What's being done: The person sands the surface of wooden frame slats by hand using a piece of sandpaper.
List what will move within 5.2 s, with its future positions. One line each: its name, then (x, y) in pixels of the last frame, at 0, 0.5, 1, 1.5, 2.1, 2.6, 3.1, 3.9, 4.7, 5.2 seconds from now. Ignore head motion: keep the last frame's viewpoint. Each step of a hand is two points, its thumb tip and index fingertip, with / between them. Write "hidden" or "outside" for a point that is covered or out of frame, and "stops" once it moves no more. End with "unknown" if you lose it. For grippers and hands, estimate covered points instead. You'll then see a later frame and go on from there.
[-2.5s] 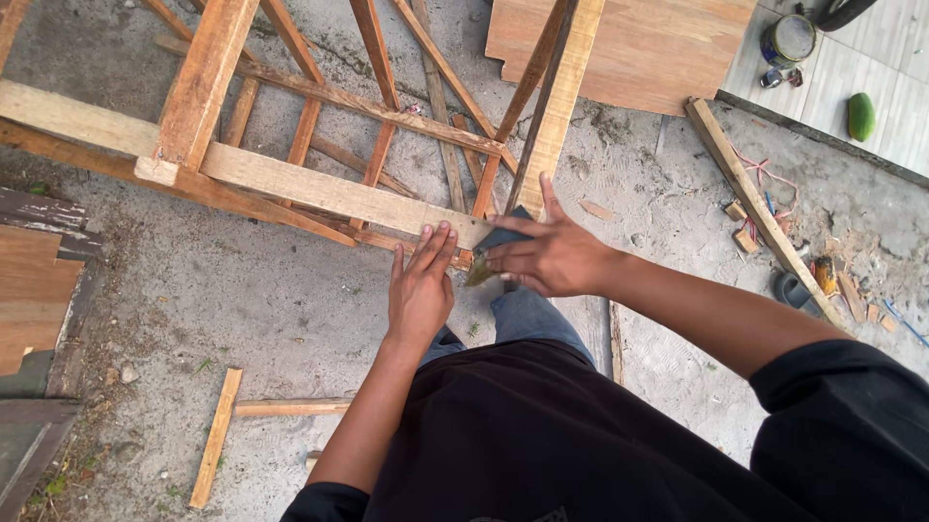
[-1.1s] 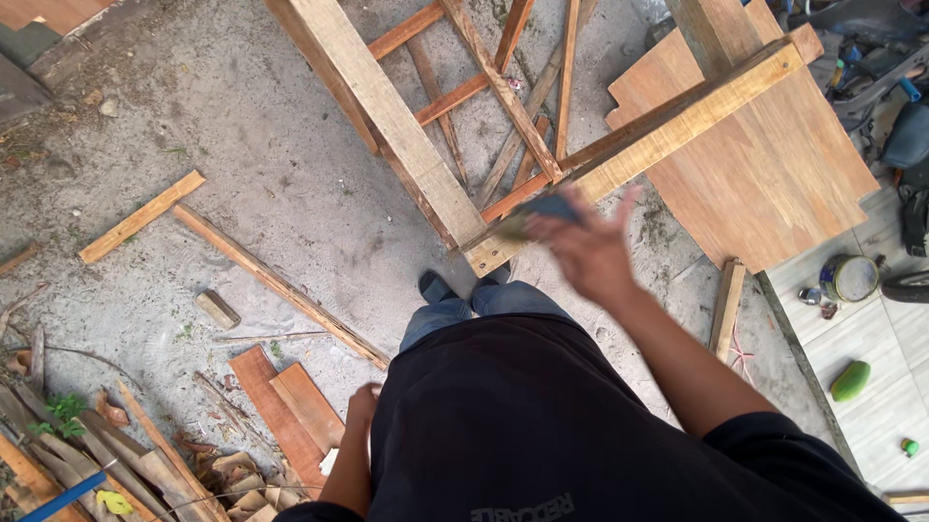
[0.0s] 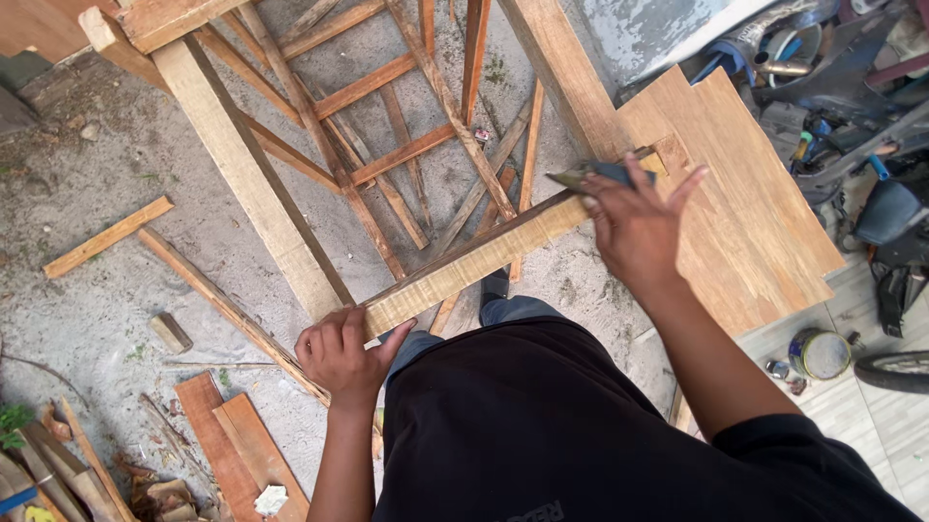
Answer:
folded dark blue and olive sandpaper: (598, 177) (589, 183) (555, 198) (501, 229) (407, 292) (458, 258) (532, 206) (454, 250) (421, 296) (446, 282)
left hand: (412, 319)/(358, 311) (410, 318)/(355, 313) (408, 320)/(354, 309) (397, 323)/(352, 311) stops
right hand: (558, 214)/(545, 213) (546, 218)/(527, 207) (516, 227)/(503, 222) (489, 253)/(475, 246) (434, 290)/(423, 276) (476, 273)/(454, 263) (519, 232)/(494, 226) (459, 275)/(448, 269) (443, 306)/(433, 291) (444, 306)/(435, 289)

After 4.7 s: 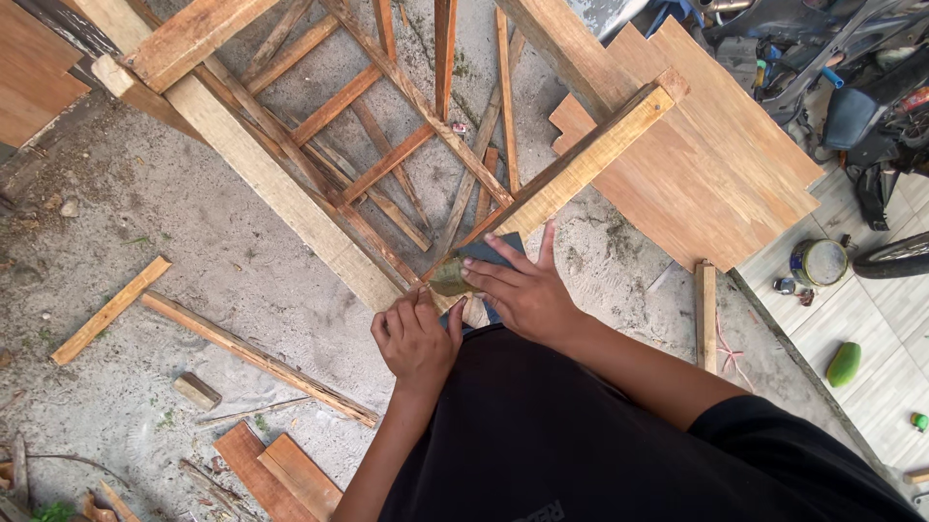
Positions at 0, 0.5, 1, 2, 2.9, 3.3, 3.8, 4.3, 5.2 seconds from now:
folded dark blue and olive sandpaper: (478, 262) (498, 245) (489, 253) (491, 259) (542, 215) (522, 237) (555, 194) (499, 254) (533, 219)
right hand: (500, 267)/(489, 255) (500, 267)/(490, 252) (493, 279)/(482, 262) (500, 268)/(491, 252) (527, 247)/(519, 236) (531, 243)/(523, 232) (538, 233)/(525, 228) (523, 251)/(507, 247) (522, 247)/(509, 241)

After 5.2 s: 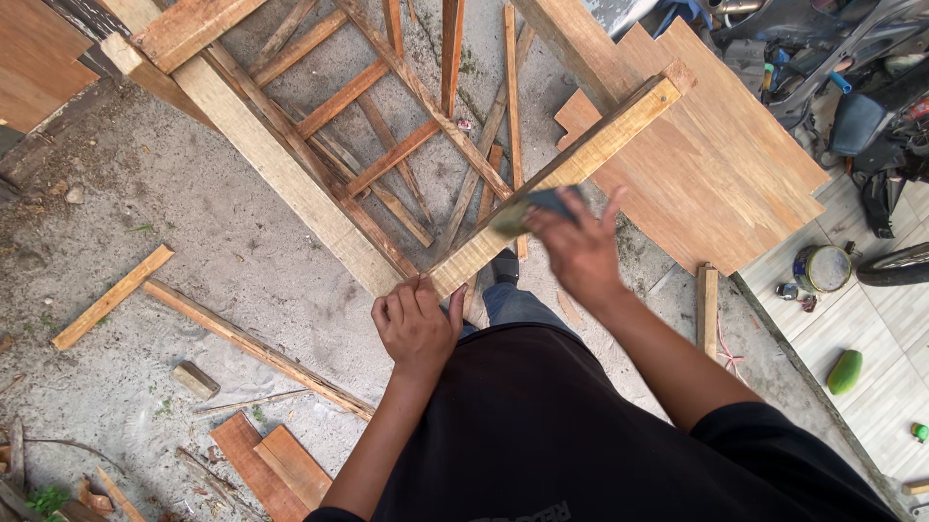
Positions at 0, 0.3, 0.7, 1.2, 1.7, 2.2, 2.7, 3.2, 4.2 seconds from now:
folded dark blue and olive sandpaper: (536, 210) (508, 240) (496, 248) (492, 246) (491, 239) (540, 214) (554, 201) (532, 231) (536, 224)
left hand: (462, 286)/(422, 277) (461, 285)/(422, 277) (461, 286)/(422, 277) (461, 286)/(422, 278) (461, 286)/(422, 277) (463, 287)/(422, 278) (460, 286)/(422, 278) (464, 285)/(424, 278) (464, 288)/(439, 261)
right hand: (524, 239)/(512, 232) (523, 248)/(509, 245) (511, 272)/(497, 246) (506, 290)/(492, 256) (518, 258)/(506, 231) (557, 238)/(525, 220) (571, 222)/(539, 203) (555, 240)/(524, 227) (561, 233)/(536, 218)

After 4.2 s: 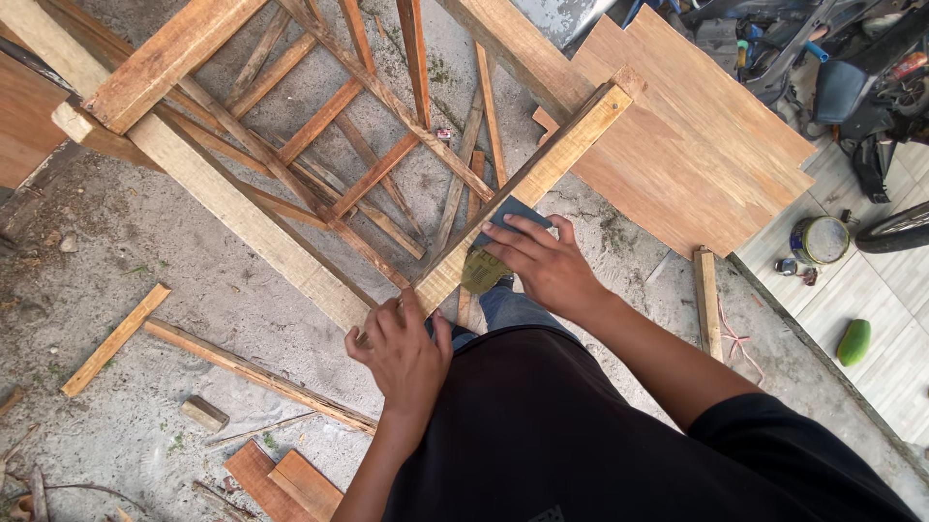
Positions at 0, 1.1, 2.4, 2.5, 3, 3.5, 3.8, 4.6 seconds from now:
folded dark blue and olive sandpaper: (502, 241) (515, 214) (529, 207) (595, 131) (546, 177) (541, 188) (543, 186) (523, 195)
left hand: (435, 312)/(407, 289) (450, 285)/(430, 265) stops
right hand: (528, 247)/(501, 234) (548, 216)/(522, 200) (557, 214)/(528, 203) (585, 175)/(555, 167) (579, 183)/(550, 180) (569, 189)/(545, 181) (566, 192)/(544, 184) (560, 193)/(540, 186)

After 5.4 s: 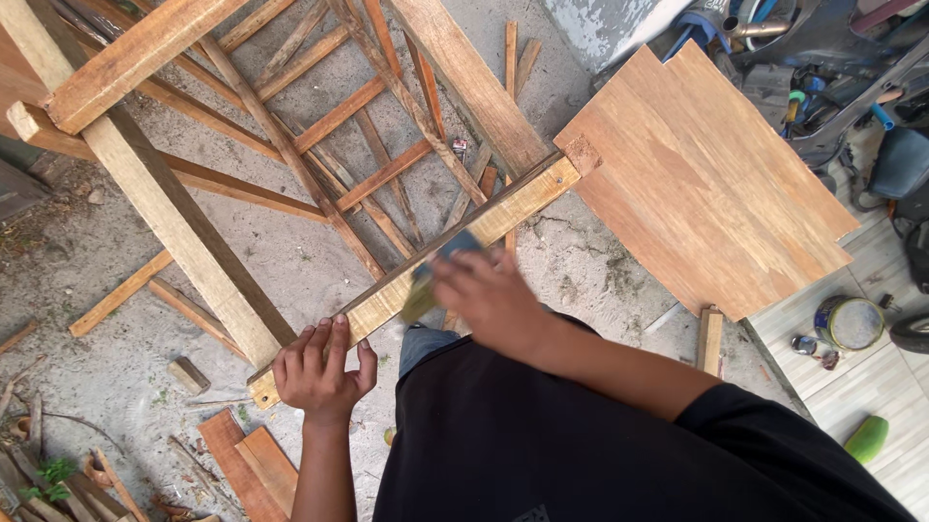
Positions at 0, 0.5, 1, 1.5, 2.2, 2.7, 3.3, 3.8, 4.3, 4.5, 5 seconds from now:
folded dark blue and olive sandpaper: (440, 273) (458, 255) (531, 194) (548, 182) (492, 197) (447, 235) (492, 186) (460, 216) (421, 265) (496, 182) (499, 183)
left hand: (356, 337)/(341, 315) (357, 339)/(342, 317) (358, 340)/(341, 318) (420, 298)/(388, 282) (421, 292)/(386, 273) (422, 294)/(382, 277) (427, 294)/(365, 274) stops
right hand: (485, 271)/(461, 268) (488, 267)/(460, 261) (537, 232)/(507, 222) (548, 213)/(524, 205) (511, 210)/(493, 212) (484, 225)/(460, 229) (504, 209)/(482, 214) (485, 222)/(471, 218) (462, 255)/(449, 251) (500, 204)/(484, 211) (505, 209)/(486, 203)

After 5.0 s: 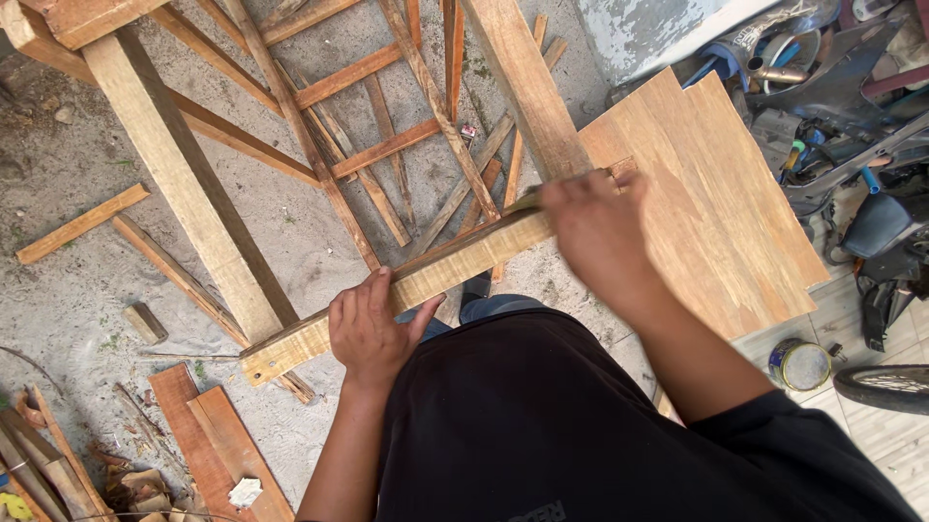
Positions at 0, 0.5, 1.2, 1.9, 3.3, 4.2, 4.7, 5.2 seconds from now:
folded dark blue and olive sandpaper: (537, 196) (456, 258) (482, 236) (508, 211) (417, 284) (449, 257) (516, 203) (448, 249)
left hand: (441, 295)/(382, 268) (443, 297)/(382, 267) (442, 296)/(379, 269) (420, 306)/(378, 267) (345, 348)/(349, 315) (345, 350)/(347, 322) (344, 351)/(342, 323) (339, 351)/(334, 326)
right hand: (539, 223)/(520, 213) (499, 259)/(485, 243) (501, 254)/(491, 239) (515, 242)/(492, 233) (479, 278)/(450, 266) (477, 272)/(453, 270) (516, 243)/(503, 234) (475, 265)/(455, 255)

